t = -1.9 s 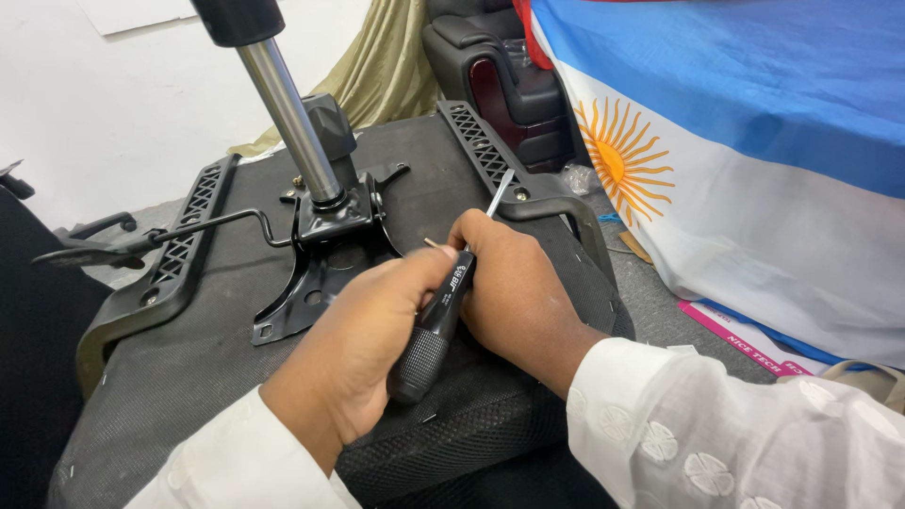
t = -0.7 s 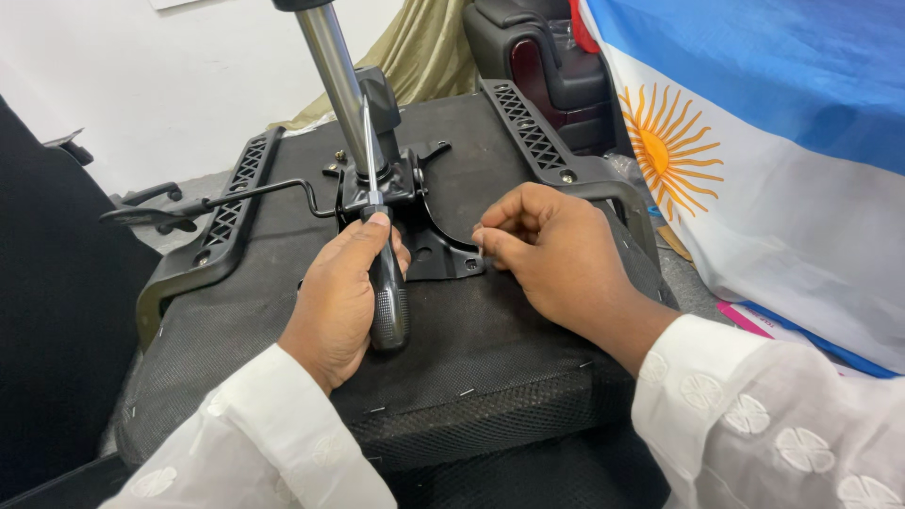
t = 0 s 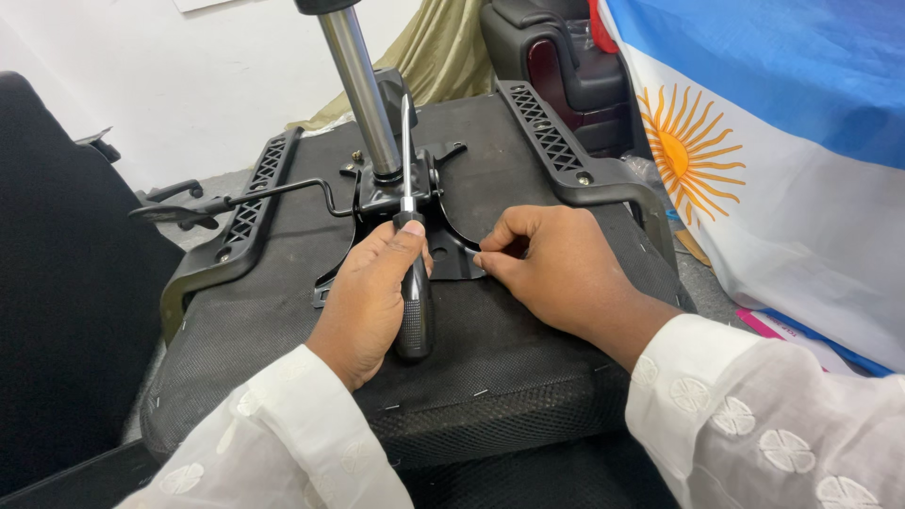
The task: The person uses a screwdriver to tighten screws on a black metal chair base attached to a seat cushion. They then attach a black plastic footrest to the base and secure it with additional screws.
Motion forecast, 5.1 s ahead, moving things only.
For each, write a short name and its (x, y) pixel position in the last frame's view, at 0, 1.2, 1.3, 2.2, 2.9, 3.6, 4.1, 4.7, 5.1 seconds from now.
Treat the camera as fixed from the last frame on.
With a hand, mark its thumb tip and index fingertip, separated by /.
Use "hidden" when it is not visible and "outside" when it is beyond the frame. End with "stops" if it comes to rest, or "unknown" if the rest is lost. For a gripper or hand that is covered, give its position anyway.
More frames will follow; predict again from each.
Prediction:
right hand: (482, 262)/(491, 257) (491, 263)/(478, 231) (486, 260)/(480, 245) (467, 271)/(503, 266) (478, 268)/(506, 263) (469, 262)/(481, 234) (474, 254)/(479, 251) (471, 252)/(499, 241) (470, 253)/(481, 227)

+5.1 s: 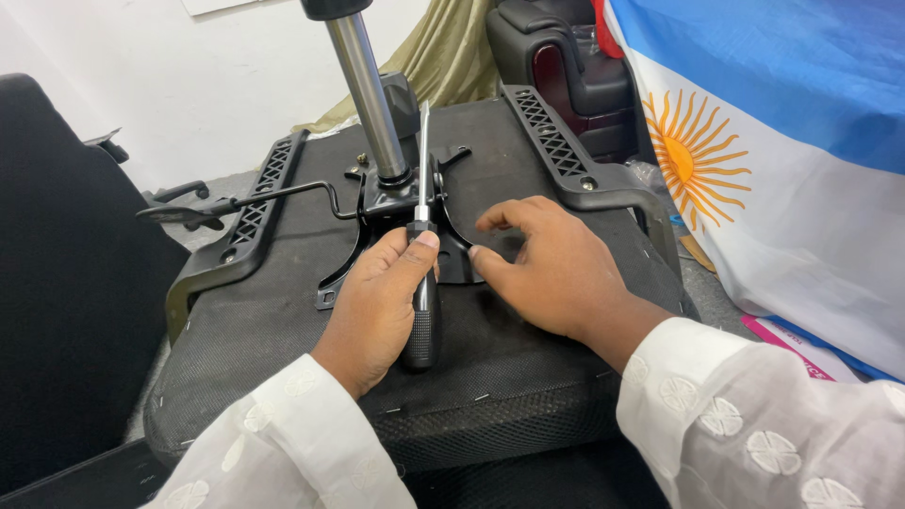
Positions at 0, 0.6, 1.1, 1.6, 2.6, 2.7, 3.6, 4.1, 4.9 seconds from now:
right hand: (472, 258)/(483, 233) (476, 261)/(502, 254) (475, 268)/(510, 270) (476, 266)/(478, 237) (476, 269)/(525, 281) (472, 263)/(506, 251) (473, 268)/(485, 244) (475, 271)/(524, 277) (486, 259)/(478, 163)

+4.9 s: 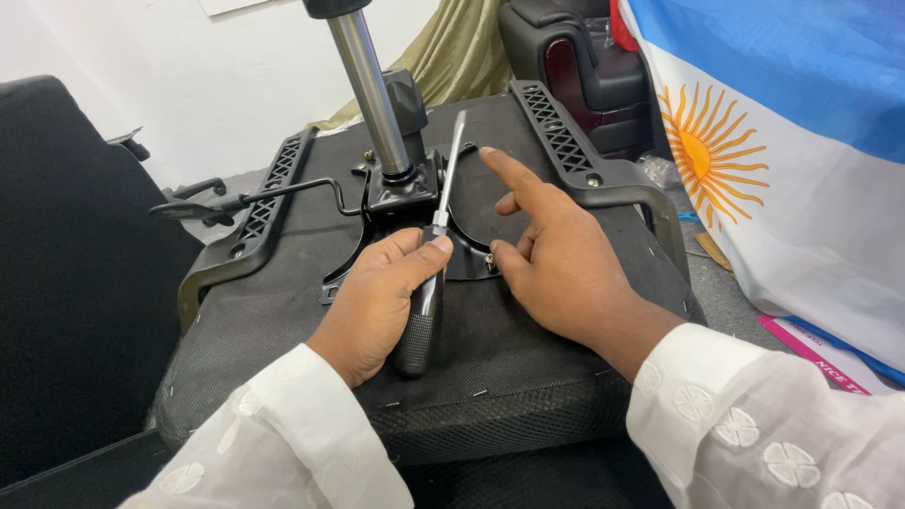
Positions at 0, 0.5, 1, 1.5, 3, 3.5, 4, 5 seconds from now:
black-handled screwdriver: (434, 246) (486, 253) (532, 136) (486, 131) (418, 140) (479, 120) (484, 126) (470, 135)
left hand: (441, 241)/(450, 266) (438, 236)/(449, 258) (481, 253)/(489, 242) (497, 256)/(491, 247) (492, 245)/(482, 264) (492, 263)/(489, 246) (496, 249)/(487, 248) (494, 243)/(492, 241)
right hand: (493, 252)/(485, 156) (510, 223)/(495, 202) (506, 204)/(493, 201) (481, 204)/(482, 205) (391, 184)/(424, 44) (459, 153)/(454, 113) (443, 168)/(483, 141) (450, 151)/(467, 139)

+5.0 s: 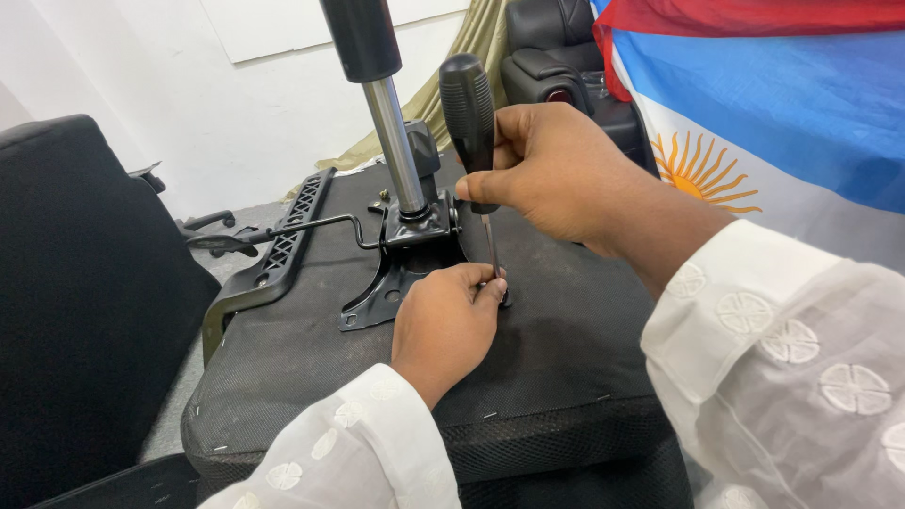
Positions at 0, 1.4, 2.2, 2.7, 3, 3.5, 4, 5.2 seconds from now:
right hand: (465, 195)/(479, 185) (456, 211)/(497, 196) (453, 206)/(473, 186) (466, 214)/(500, 185) (462, 194)/(461, 172) (453, 216)/(500, 200) (453, 208)/(500, 196) (466, 204)/(492, 189)

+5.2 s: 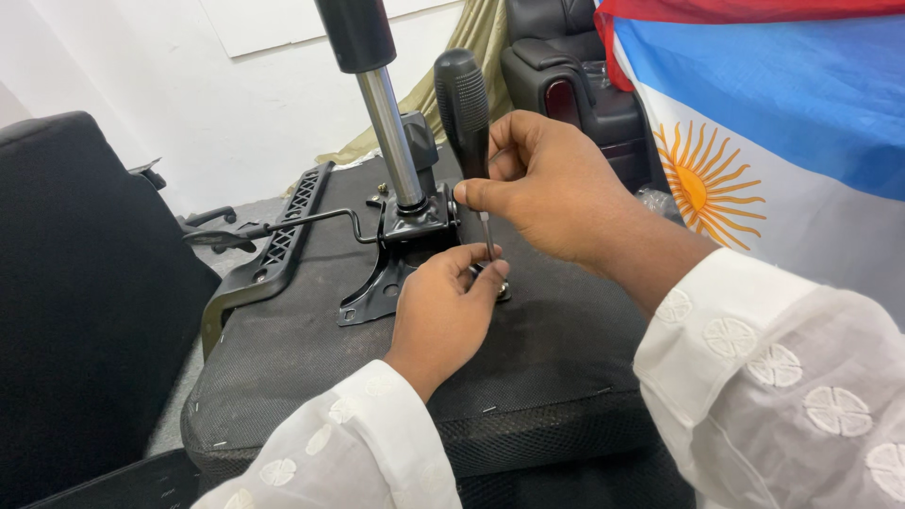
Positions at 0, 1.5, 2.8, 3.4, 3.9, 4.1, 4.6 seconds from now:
right hand: (465, 195)/(491, 180) (452, 204)/(494, 187) (449, 205)/(500, 184) (454, 205)/(495, 184) (455, 195)/(501, 187) (443, 207)/(495, 189) (472, 192)/(471, 181)

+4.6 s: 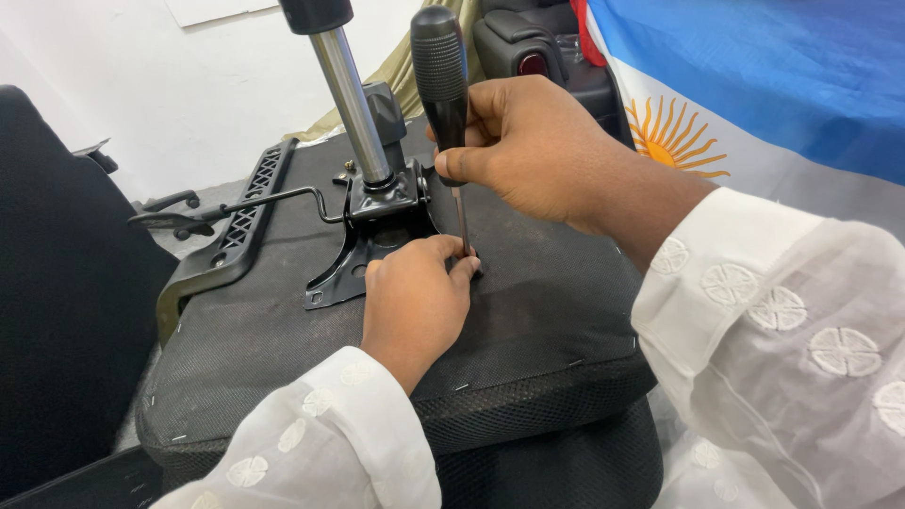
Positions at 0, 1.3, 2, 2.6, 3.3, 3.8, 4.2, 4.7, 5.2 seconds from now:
black-handled screwdriver: (451, 137) (466, 126) (449, 127) (445, 123) (435, 123) (441, 120) stops
right hand: (443, 166)/(442, 155) (459, 151)/outside (442, 144)/outside (459, 145)/(460, 40) (437, 140)/(458, 76) (429, 129)/(437, 102) (421, 120)/(445, 51) (446, 136)/(456, 35) (434, 131)/(443, 75)

